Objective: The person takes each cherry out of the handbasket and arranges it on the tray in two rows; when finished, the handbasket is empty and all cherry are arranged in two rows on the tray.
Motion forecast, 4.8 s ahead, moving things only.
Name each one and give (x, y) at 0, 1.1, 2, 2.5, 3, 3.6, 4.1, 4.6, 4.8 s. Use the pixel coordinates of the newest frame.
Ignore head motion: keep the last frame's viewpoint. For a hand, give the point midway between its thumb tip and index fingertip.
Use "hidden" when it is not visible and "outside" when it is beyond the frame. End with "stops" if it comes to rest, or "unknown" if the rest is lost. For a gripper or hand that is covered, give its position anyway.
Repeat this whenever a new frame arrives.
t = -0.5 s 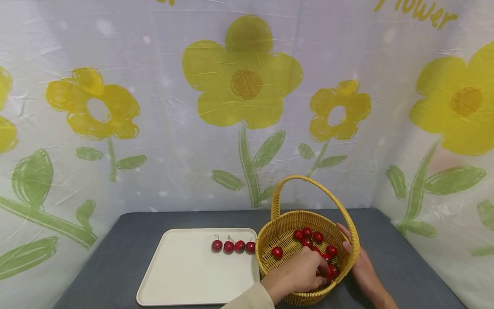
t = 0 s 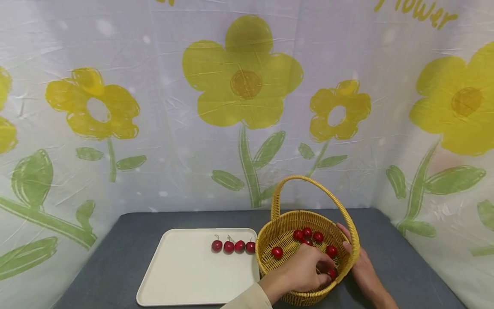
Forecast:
red cherry: hidden (304, 272) (186, 241) (198, 238) (203, 243) (208, 244) stops
left hand: (325, 272) (299, 268) (184, 239) (195, 237) (200, 242) (204, 243) stops

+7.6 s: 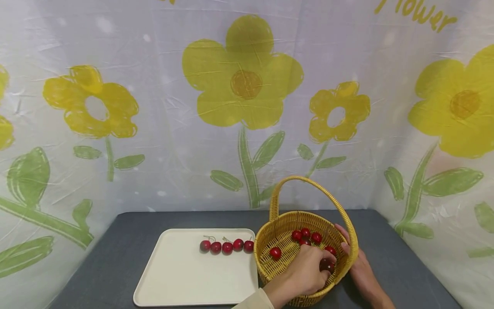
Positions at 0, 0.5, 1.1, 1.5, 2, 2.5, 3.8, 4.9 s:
dark red cherry: (330, 269) (333, 265) (327, 257) (286, 248) (215, 242) (186, 242) (193, 245) (194, 246)
left hand: (326, 264) (332, 263) (324, 252) (281, 245) (213, 240) (185, 240) (190, 244) (192, 243)

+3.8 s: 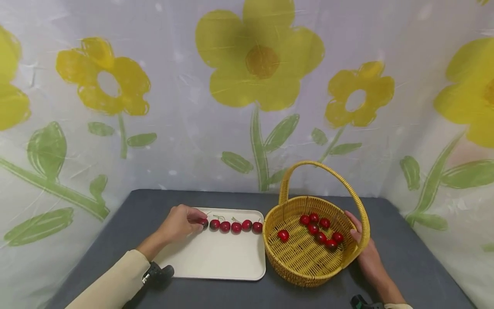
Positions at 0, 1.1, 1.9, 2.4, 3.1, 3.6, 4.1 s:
left hand: (200, 222) (202, 222) (226, 218) (282, 233) (285, 234) (288, 238) (291, 242)

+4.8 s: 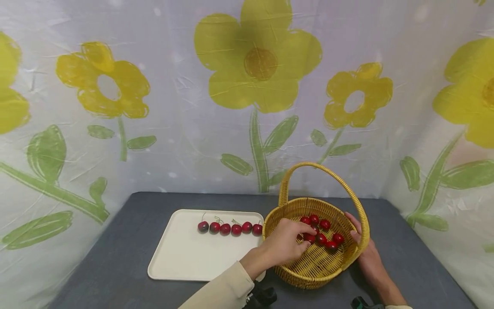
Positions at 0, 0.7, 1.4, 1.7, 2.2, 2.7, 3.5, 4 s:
red cherry: (309, 238) (274, 234) (188, 234) (183, 225) (188, 225) (192, 225) stops
left hand: (306, 237) (271, 234) (187, 234) (182, 226) (186, 225) (190, 226) (197, 216) (247, 215)

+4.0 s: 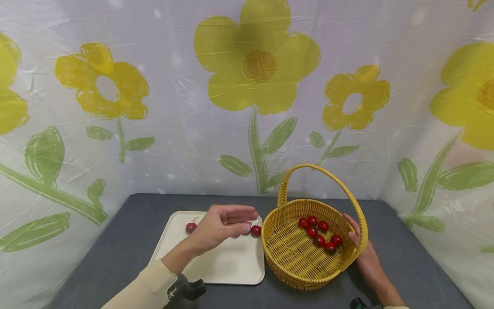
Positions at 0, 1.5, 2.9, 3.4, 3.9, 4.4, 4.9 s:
red cherry: (320, 241) hidden (305, 251) (248, 267) (234, 268) (253, 272) (259, 273)
left hand: (246, 217) (315, 237) (301, 249) (247, 264) (232, 266) (252, 270) (257, 271)

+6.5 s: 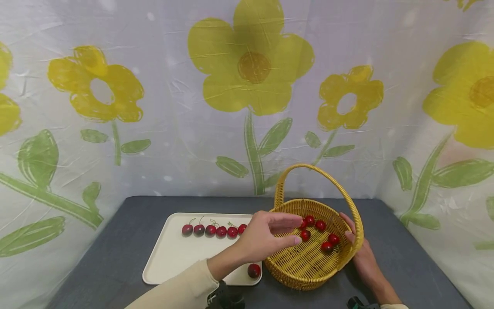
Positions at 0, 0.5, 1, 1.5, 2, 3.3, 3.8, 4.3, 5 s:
red cherry: (326, 247) (326, 247) (323, 252) (320, 257) (315, 243) (217, 265) (234, 273) (239, 274) (242, 271)
left hand: (295, 228) (327, 226) (322, 248) (314, 258) (313, 244) (216, 263) (234, 270) (240, 271) (243, 269)

